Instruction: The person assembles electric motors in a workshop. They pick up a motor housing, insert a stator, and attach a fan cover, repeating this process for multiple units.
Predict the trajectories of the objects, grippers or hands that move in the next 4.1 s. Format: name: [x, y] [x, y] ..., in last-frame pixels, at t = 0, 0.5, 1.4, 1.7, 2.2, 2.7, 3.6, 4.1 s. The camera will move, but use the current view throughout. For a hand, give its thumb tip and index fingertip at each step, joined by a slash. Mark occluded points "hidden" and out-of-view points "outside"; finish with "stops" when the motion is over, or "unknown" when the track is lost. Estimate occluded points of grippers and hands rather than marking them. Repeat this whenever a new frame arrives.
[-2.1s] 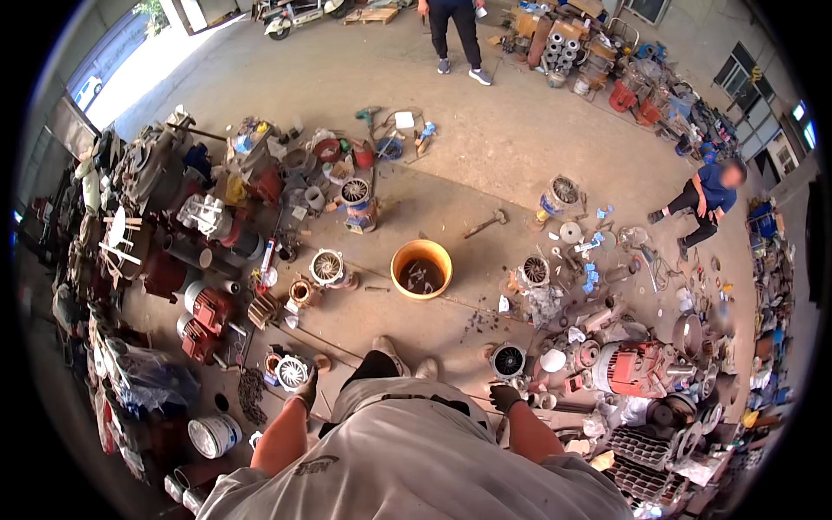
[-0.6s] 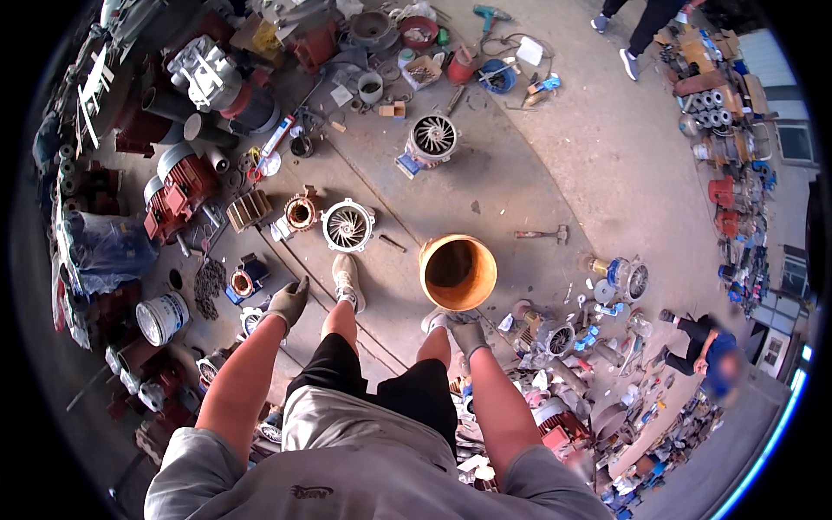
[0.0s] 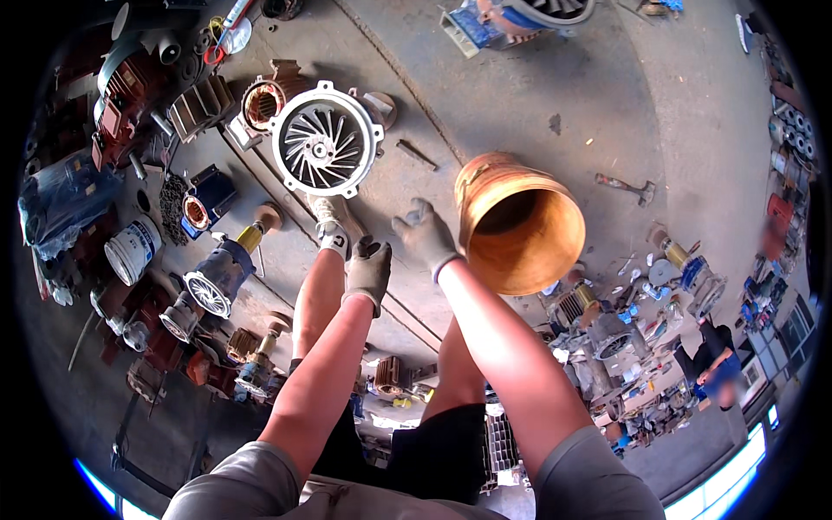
blue pump head with impeller and rotor shaft: [328, 140] [359, 147] [324, 137] [324, 137] [334, 147] [349, 147] [349, 158] [378, 229]
orange plastic bucket: [517, 226] [517, 226] [520, 226] [522, 209] [539, 178] stops
left hand: [386, 246]/[375, 240] [353, 216]/[348, 204] [392, 229]/[396, 226] [393, 228]/[395, 224] [362, 204]/[369, 204] [307, 159]/[323, 143] [311, 120]/[336, 114] [335, 158]/[353, 160]
right hand: [396, 220]/[416, 203] [435, 167]/[442, 160] [491, 275]/[489, 264] [483, 234]/[481, 218] [521, 231]/[518, 221] [435, 132]/[430, 126] [394, 107]/[378, 115] unknown

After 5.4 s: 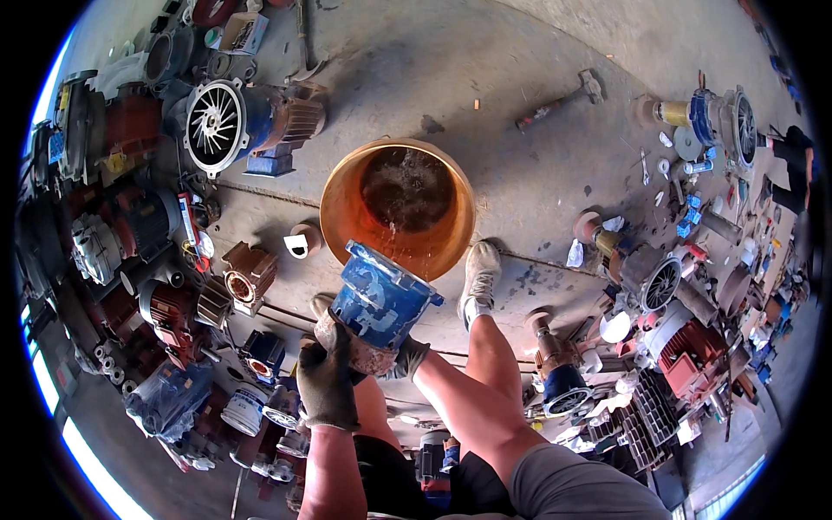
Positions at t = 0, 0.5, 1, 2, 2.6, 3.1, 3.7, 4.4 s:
blue pump head with impeller and rotor shaft: [380, 305] [384, 300] [383, 298] [365, 315] [369, 318] [365, 312] [365, 333] [422, 337]
left hand: [337, 326]/[340, 338] [339, 317]/[342, 326] [337, 319]/[340, 323] [317, 356]/[326, 341] [335, 354]/[331, 348] [322, 355]/[325, 345] [326, 362]/[336, 342] [417, 351]/[422, 348]

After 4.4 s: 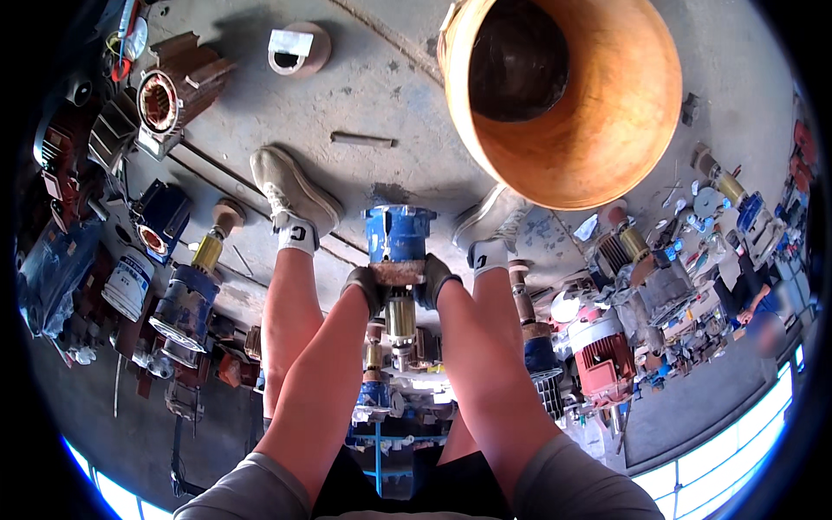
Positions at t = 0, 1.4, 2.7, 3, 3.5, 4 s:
blue pump head with impeller and rotor shaft: [398, 253] [380, 219] stops
rusty finned stator housing with copper windings: [175, 91] [175, 91] [286, 78] [271, 73] [265, 77] [250, 81]
left hand: [376, 267]/[383, 263] [141, 161]/[173, 165] [221, 124]/[238, 109] [211, 114]/[232, 97] [226, 130]/[245, 107] [211, 127]/[240, 113]
right hand: [416, 256]/[410, 265] [209, 96]/[250, 86] [386, 52]/[378, 49] [365, 41]/[364, 37] [351, 37]/[357, 42] [318, 7]/[326, 36]

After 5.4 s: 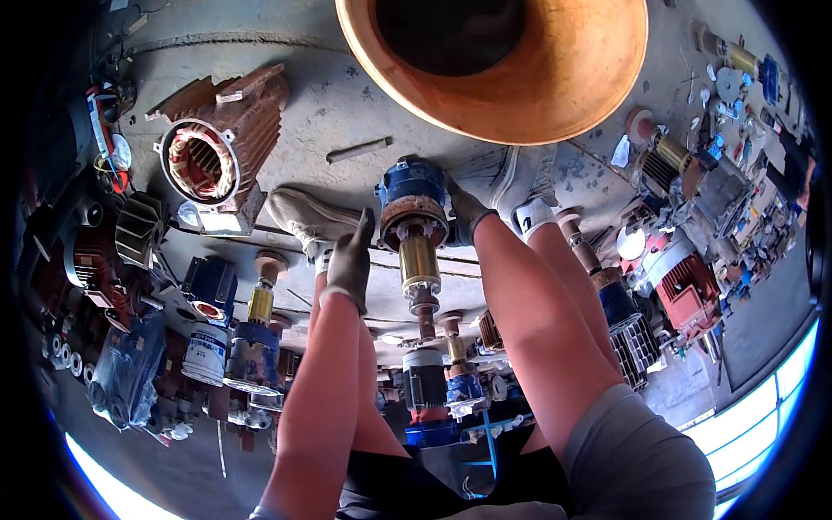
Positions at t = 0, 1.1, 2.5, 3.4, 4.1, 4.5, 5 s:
blue pump head with impeller and rotor shaft: [415, 214] [456, 276] [440, 243] [454, 252] [473, 245] [468, 256] [382, 457]
left hand: [363, 239]/[368, 214] [398, 268]/[411, 251] [379, 224]/[418, 225] [393, 227]/[453, 227] [409, 230]/[467, 217] [408, 234]/[465, 231] [280, 491]/[346, 473]
right hand: [443, 163]/[414, 188] [514, 241]/[480, 230] [526, 229]/[481, 221] [497, 204]/[462, 245] [449, 192]/[446, 214] [427, 218]/[432, 238] outside/[309, 498]

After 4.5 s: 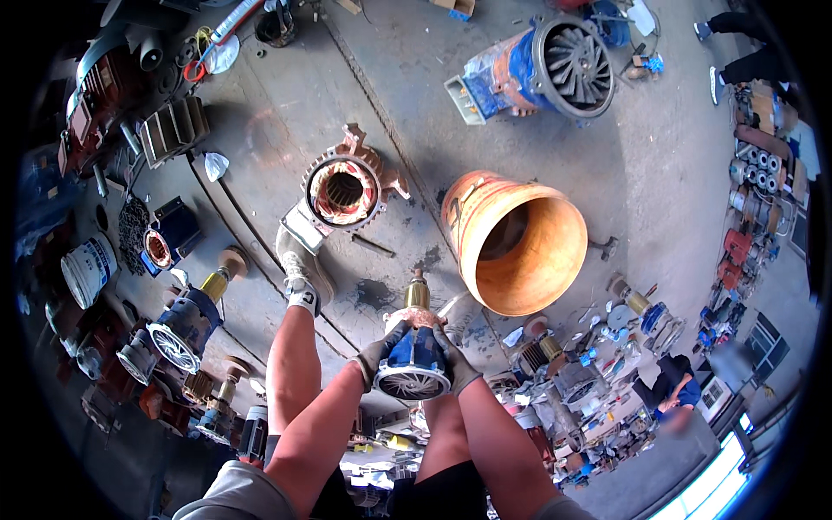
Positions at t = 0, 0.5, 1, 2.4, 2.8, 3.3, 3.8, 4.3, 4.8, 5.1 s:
blue pump head with impeller and rotor shaft: [415, 351] [354, 474] [268, 402] [304, 254] [302, 247] [307, 241] [310, 234] [307, 237] [319, 237] [320, 239]
left hand: [402, 321]/[427, 335] [332, 435]/[365, 435] [261, 354]/[279, 381] [315, 197]/[307, 235] [318, 189]/[310, 226] [322, 188]/[316, 222] [322, 176]/[314, 208] [312, 180]/[306, 212] [320, 182]/[318, 214] [312, 195]/[313, 218]
right hand: [430, 318]/[414, 329] [399, 449]/[356, 442] [356, 369]/[269, 346] [364, 243]/[324, 227] [362, 235]/[324, 220] [369, 230]/[327, 217] [368, 224]/[329, 208] [364, 226]/[328, 212] [371, 223]/[332, 212] [375, 222]/[337, 210]

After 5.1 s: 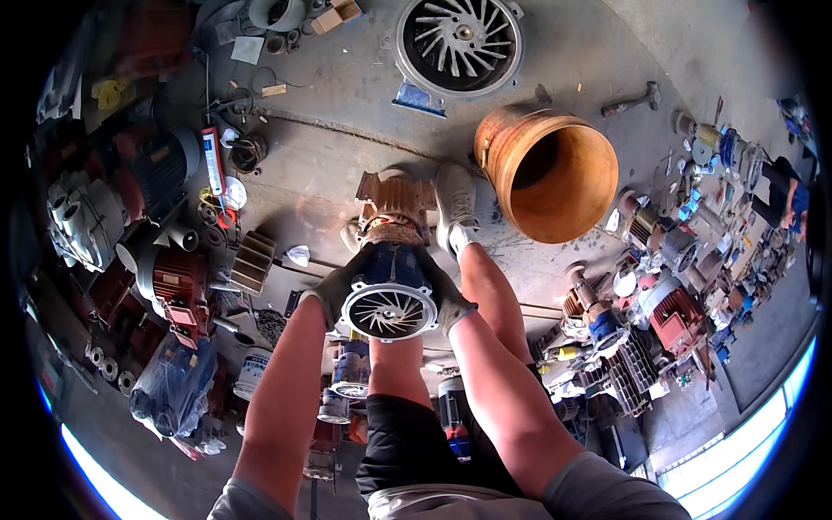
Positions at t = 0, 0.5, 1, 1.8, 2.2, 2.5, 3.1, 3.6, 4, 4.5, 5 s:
left hand: [367, 264]/[380, 270] [368, 254]/[386, 269] [359, 255]/[371, 261] [349, 329]/[326, 300] [359, 321]/[346, 310] [363, 318]/[349, 310] [371, 316]/[356, 289] [370, 318]/[359, 290] [367, 317]/[357, 291] [365, 314]/[354, 287] [368, 313]/[347, 260]
right hand: [419, 247]/[389, 258] [419, 245]/[389, 257] [422, 241]/[394, 254] [448, 334]/[457, 280] [437, 320]/[442, 306] [446, 311]/[445, 306] [434, 309]/[433, 306] [439, 313]/[437, 306] [435, 314]/[439, 302] [429, 310]/[433, 297] [423, 301]/[421, 277]

